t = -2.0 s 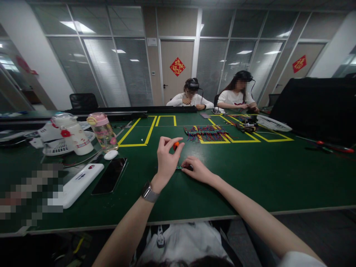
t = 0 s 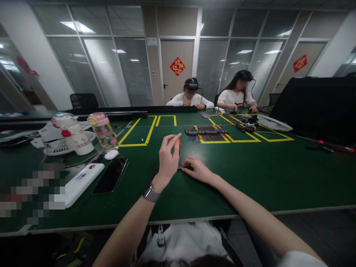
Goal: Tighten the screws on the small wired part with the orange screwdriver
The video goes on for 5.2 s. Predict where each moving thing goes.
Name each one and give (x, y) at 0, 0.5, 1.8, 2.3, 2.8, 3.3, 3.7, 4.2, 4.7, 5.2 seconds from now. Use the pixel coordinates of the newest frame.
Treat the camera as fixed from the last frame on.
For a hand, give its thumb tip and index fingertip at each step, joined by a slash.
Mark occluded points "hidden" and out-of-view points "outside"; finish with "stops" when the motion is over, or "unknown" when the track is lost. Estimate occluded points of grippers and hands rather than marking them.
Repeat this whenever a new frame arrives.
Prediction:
left hand: (179, 142)/(183, 135) (178, 142)/(183, 134) (178, 142)/(182, 134) (180, 143)/(182, 136) (178, 142)/(181, 134) (178, 142)/(182, 134) (178, 142)/(180, 133) (179, 142)/(179, 134) (172, 138)/(174, 133) (174, 140)/(177, 132)

